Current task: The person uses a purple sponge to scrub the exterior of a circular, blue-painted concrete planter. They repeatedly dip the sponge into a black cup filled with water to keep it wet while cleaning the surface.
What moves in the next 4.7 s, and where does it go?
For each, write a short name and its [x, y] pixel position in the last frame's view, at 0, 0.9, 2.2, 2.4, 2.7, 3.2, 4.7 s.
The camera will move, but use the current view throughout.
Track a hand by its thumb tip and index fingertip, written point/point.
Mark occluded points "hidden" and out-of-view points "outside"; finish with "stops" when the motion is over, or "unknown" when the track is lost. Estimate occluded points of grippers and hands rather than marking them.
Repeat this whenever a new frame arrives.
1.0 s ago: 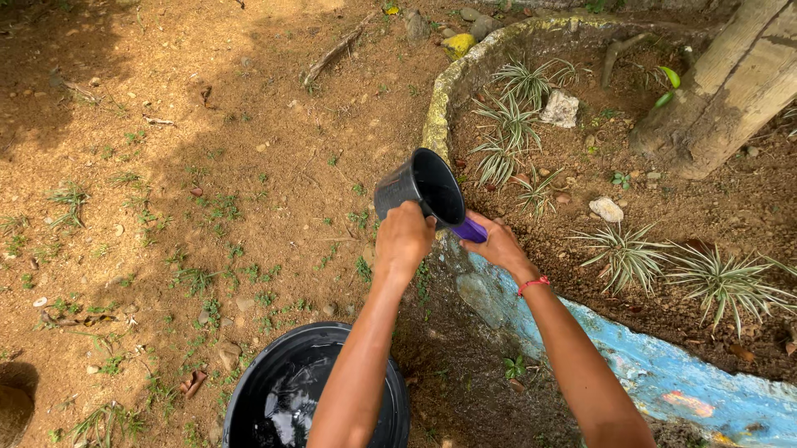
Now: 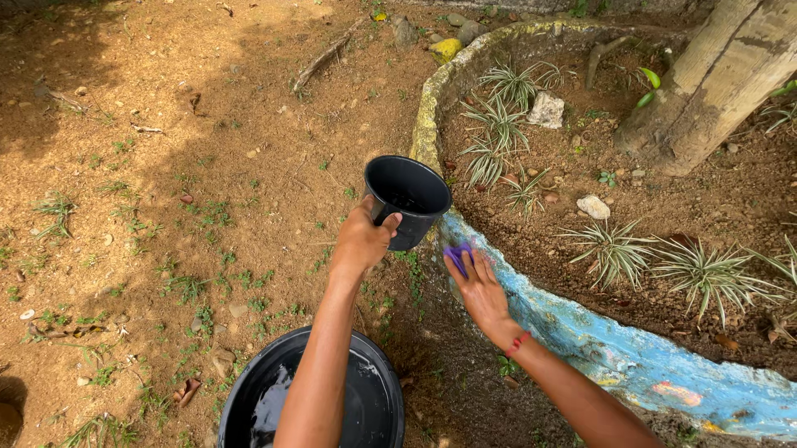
black plastic cup: [406, 200] [414, 205] [432, 218] [437, 210] [454, 211] [453, 202] [427, 219]
purple sponge: [457, 256] [447, 264] [487, 290] [487, 284] [487, 281] [480, 301] [480, 300]
left hand: [399, 214]/[383, 199] [405, 225]/[391, 208] [421, 240]/[394, 205] [436, 243]/[415, 197] [452, 243]/[435, 196] [438, 222]/[411, 195] [412, 238]/[389, 211]
right hand: [479, 284]/[450, 256] [463, 282]/[438, 262] [491, 321]/[475, 294] [493, 314]/[477, 289] [493, 314]/[476, 286] [515, 324]/[469, 308] [498, 325]/[469, 306]

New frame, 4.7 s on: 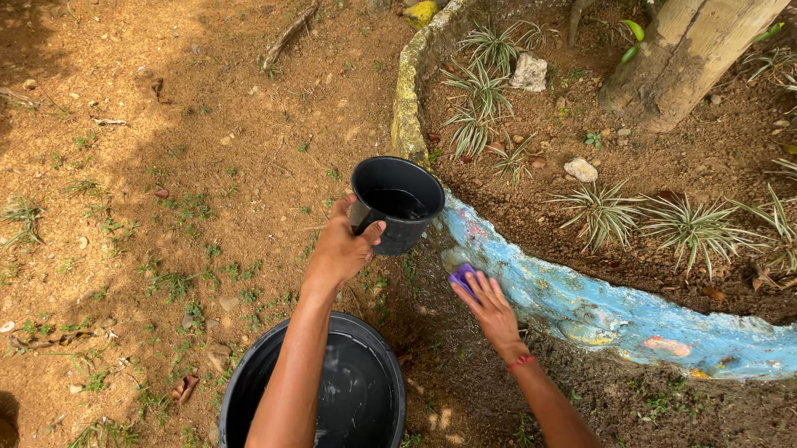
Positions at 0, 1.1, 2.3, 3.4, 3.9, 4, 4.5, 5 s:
black plastic cup: [396, 203] [405, 201] [416, 225] [452, 207] [461, 194] [453, 191] [453, 207] [468, 214]
purple sponge: [462, 276] [469, 272] [485, 293] [502, 286] [481, 267] [527, 288] [539, 299] [476, 286]
left hand: [382, 224]/[357, 198] [391, 226]/[366, 201] [403, 247]/[371, 208] [456, 240]/[434, 189] [443, 219]/[407, 180] [436, 219]/[401, 181] [437, 230]/[406, 197] [452, 242]/[418, 199]
right hand: [482, 299]/[451, 284] [486, 299]/[456, 280] [509, 311]/[469, 296] [504, 314]/[494, 290] [489, 296]/[471, 275] [529, 313]/[519, 294] [535, 329]/[529, 309] [493, 312]/[467, 293]

